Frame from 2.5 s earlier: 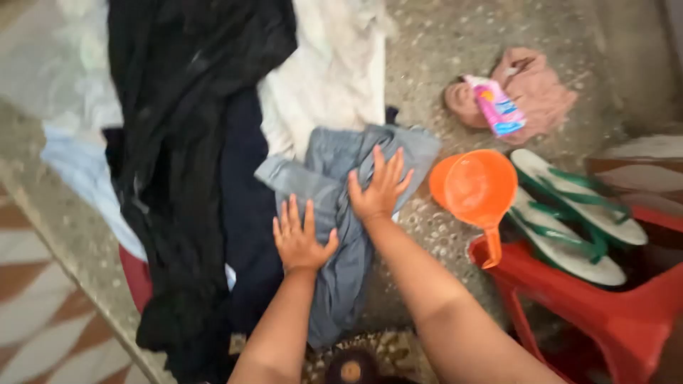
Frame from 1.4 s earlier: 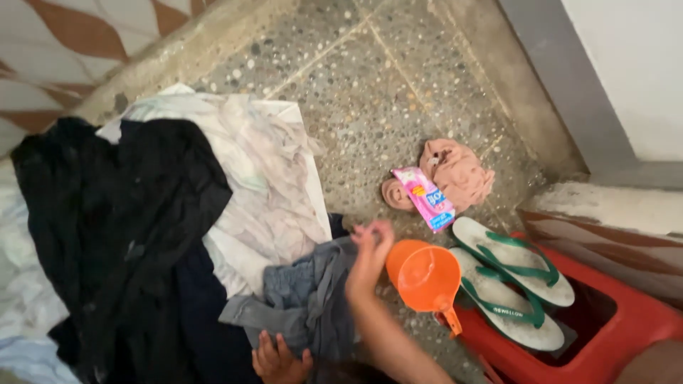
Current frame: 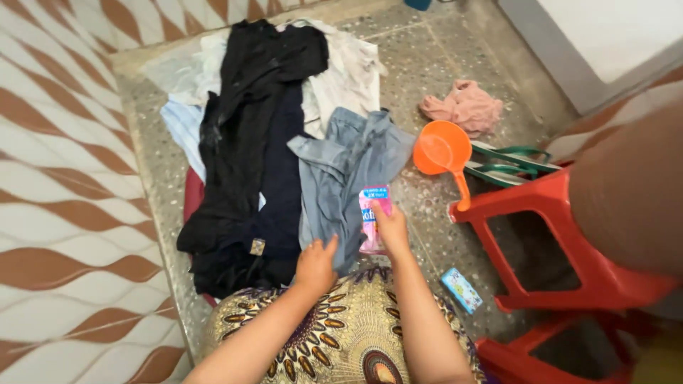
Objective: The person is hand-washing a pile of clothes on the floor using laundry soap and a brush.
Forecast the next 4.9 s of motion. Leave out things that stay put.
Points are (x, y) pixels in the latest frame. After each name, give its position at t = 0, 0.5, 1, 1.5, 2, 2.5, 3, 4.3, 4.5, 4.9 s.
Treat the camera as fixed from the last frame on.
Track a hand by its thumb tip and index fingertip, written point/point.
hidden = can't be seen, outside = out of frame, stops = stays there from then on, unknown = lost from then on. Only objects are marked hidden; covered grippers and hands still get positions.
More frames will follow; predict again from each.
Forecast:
grey-blue shorts: (344, 181) (343, 196) (348, 188) (334, 195) stops
pink detergent sachet: (374, 219) (371, 214) (380, 205) (362, 208) (348, 203) (346, 155) (357, 191) (455, 98) stops
orange plastic water dipper: (443, 149) (443, 149) (443, 149) (443, 149) (443, 149) (443, 149) (443, 149) (447, 158) (451, 163) (399, 184)
left hand: (334, 275)/(334, 236) (323, 188)/(321, 161) (343, 131)/(335, 96) (350, 256)/(324, 232) (347, 276)/(321, 247) (349, 279)/(326, 249) (347, 275)/(324, 246) (337, 261)/(320, 246) (335, 264)/(319, 246) (326, 276)/(321, 258)
right hand: (374, 203)/(369, 207) (376, 202)/(370, 208) (384, 197)/(379, 208) (366, 206)/(374, 215) (349, 203)/(365, 207) (351, 154)/(359, 154) (362, 192)/(370, 189) (458, 166)/(474, 161) (452, 184)/(452, 198) (420, 216)/(430, 217)

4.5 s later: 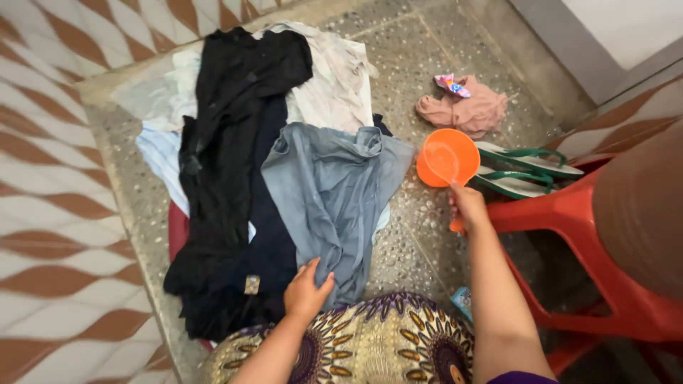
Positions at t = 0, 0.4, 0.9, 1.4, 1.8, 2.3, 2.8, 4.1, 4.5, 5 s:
grey-blue shorts: (336, 203) (336, 203) (336, 203) (334, 205) (330, 208) (326, 216) (318, 221) (325, 205) (326, 214) (326, 214)
orange plastic water dipper: (449, 159) (396, 188) (392, 162) (449, 175) stops
light blue scrub brush: (463, 303) (463, 303) (463, 303) (463, 303) (463, 303) (463, 303) (463, 303) (284, 227) (290, 240) (276, 244)
left hand: (333, 275)/(315, 256) (323, 288)/(317, 269) (346, 254)/(314, 229) (338, 304)/(289, 279) (301, 285)/(285, 261) (266, 305)/(265, 274) (268, 294)/(255, 298) (267, 282)/(247, 277) (272, 292)/(245, 284) (275, 291)/(249, 284)
right hand: (452, 181)/(452, 196) (419, 223)/(431, 222) (398, 206)/(409, 205) (412, 197)/(432, 182) (366, 191)/(375, 191) (380, 217)/(374, 227) (371, 220)/(379, 216) (287, 248)/(276, 238) (297, 230)/(304, 206) (276, 259)/(267, 238)

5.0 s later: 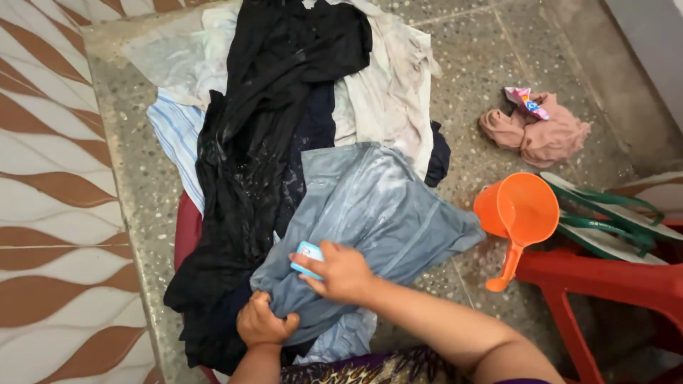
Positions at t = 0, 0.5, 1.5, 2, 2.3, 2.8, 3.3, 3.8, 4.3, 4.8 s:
grey-blue shorts: (365, 226) (367, 224) (368, 230) (365, 236) (360, 239) (380, 284) (389, 255) (395, 259) (405, 255) (409, 260)
light blue scrub brush: (308, 259) (286, 252) (306, 214) (320, 200) (320, 197) (348, 274) (311, 263) (309, 265) (320, 265) (331, 271)
left hand: (297, 308)/(268, 296) (301, 305)/(273, 294) (303, 306)/(273, 293) (303, 306)/(278, 290) (299, 300)/(279, 288) (375, 380)/(332, 356) (354, 325)/(354, 326) (364, 322)/(364, 322) (370, 329)/(370, 327) (368, 326)/(367, 326)
right hand: (306, 277)/(299, 250) (288, 274)/(275, 255) (313, 214)/(313, 196) (319, 213)/(311, 188) (316, 205)/(320, 175) (342, 273)/(348, 246) (308, 270)/(305, 249) (308, 272)/(300, 248) (317, 272)/(314, 248) (327, 275)/(317, 251)

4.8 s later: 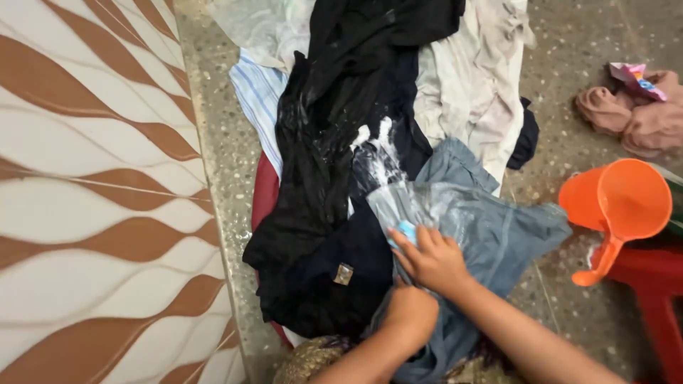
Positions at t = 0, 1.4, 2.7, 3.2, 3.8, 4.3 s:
grey-blue shorts: (470, 235) (453, 218) (365, 234) (368, 235) (367, 221) (370, 227)
light blue scrub brush: (404, 234) (375, 141) (402, 219) (392, 178) (394, 123) (464, 188)
left hand: (418, 294)/(415, 293) (406, 288)/(403, 291) (381, 340)/(378, 329) (389, 342)/(382, 327) (390, 330)/(384, 319) (392, 334)/(380, 320)
right hand: (393, 238)/(387, 212) (367, 146)/(378, 119) (398, 243)/(374, 240) (383, 195)/(386, 167) (379, 137)/(387, 110) (442, 198)/(446, 175)

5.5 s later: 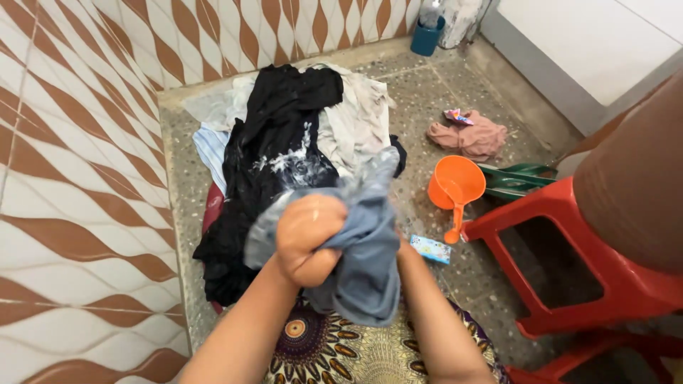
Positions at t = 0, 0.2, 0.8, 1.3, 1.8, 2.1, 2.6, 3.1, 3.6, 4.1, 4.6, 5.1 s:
grey-blue shorts: (352, 240) (354, 224) (341, 219) (340, 224) (328, 232) (326, 230) (331, 254) (324, 240) (328, 239) (458, 159) (577, 39) (535, 146)
left hand: (335, 246)/(343, 226) (334, 197)/(351, 171) (297, 222)/(286, 204) (325, 247)/(306, 219) (285, 234)/(284, 217) (326, 207)/(285, 186) (314, 216)/(310, 219) (310, 206)/(305, 207) (287, 234)/(282, 225) (284, 249)/(249, 248) (282, 265)/(247, 260) (252, 261)/(243, 269)
right hand: (356, 230)/(373, 187) (362, 208)/(382, 191) (358, 232)/(367, 229) (375, 208)/(374, 208) (339, 223)/(353, 237) (323, 214)/(346, 191) (316, 227)/(327, 217) (314, 210)/(352, 187) (347, 234)/(341, 228) (521, 148)/(506, 118) (628, 25)/(636, 15) (493, 108)/(493, 110)

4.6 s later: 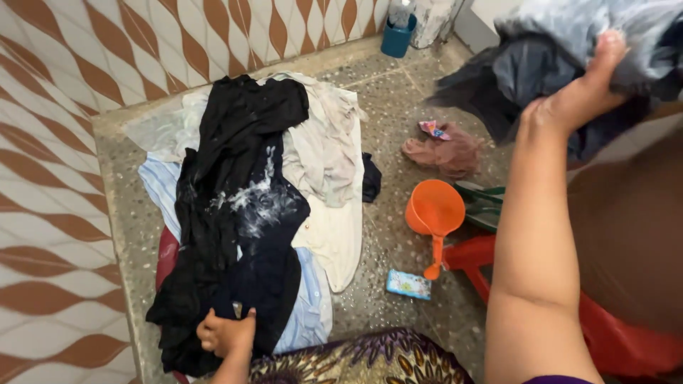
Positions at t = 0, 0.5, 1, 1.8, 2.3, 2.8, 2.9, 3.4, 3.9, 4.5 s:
grey-blue shorts: (566, 64) (517, 159) stops
pink detergent sachet: (434, 130) (434, 130) (415, 132) (148, 278) (166, 261) stops
orange plastic water dipper: (435, 208) (435, 208) (435, 208) (435, 208) (435, 208) (435, 208) (435, 208) (435, 208) (442, 209) (381, 195)
navy trousers with metal buckle: (265, 235) (265, 235) (259, 236) (256, 234) (260, 251) (298, 254) (305, 292) (315, 373) (314, 98) (307, 238)
left hand: (250, 310)/(209, 310) (214, 312)/(204, 325) (217, 311)/(202, 323) (225, 306)/(206, 319) (228, 294)/(217, 302) (252, 270)/(293, 281) (260, 260)/(310, 274) (299, 226)/(301, 243) (361, 113)/(352, 111) (305, 303)/(299, 294)
right hand: (624, 48)/(632, 33) (469, 115)/(470, 116) (422, 143)/(427, 137) (158, 267)/(151, 249) (259, 314)/(263, 300) (338, 355)/(326, 327) outside outside (436, 234)/(437, 241) (392, 251)/(395, 242)

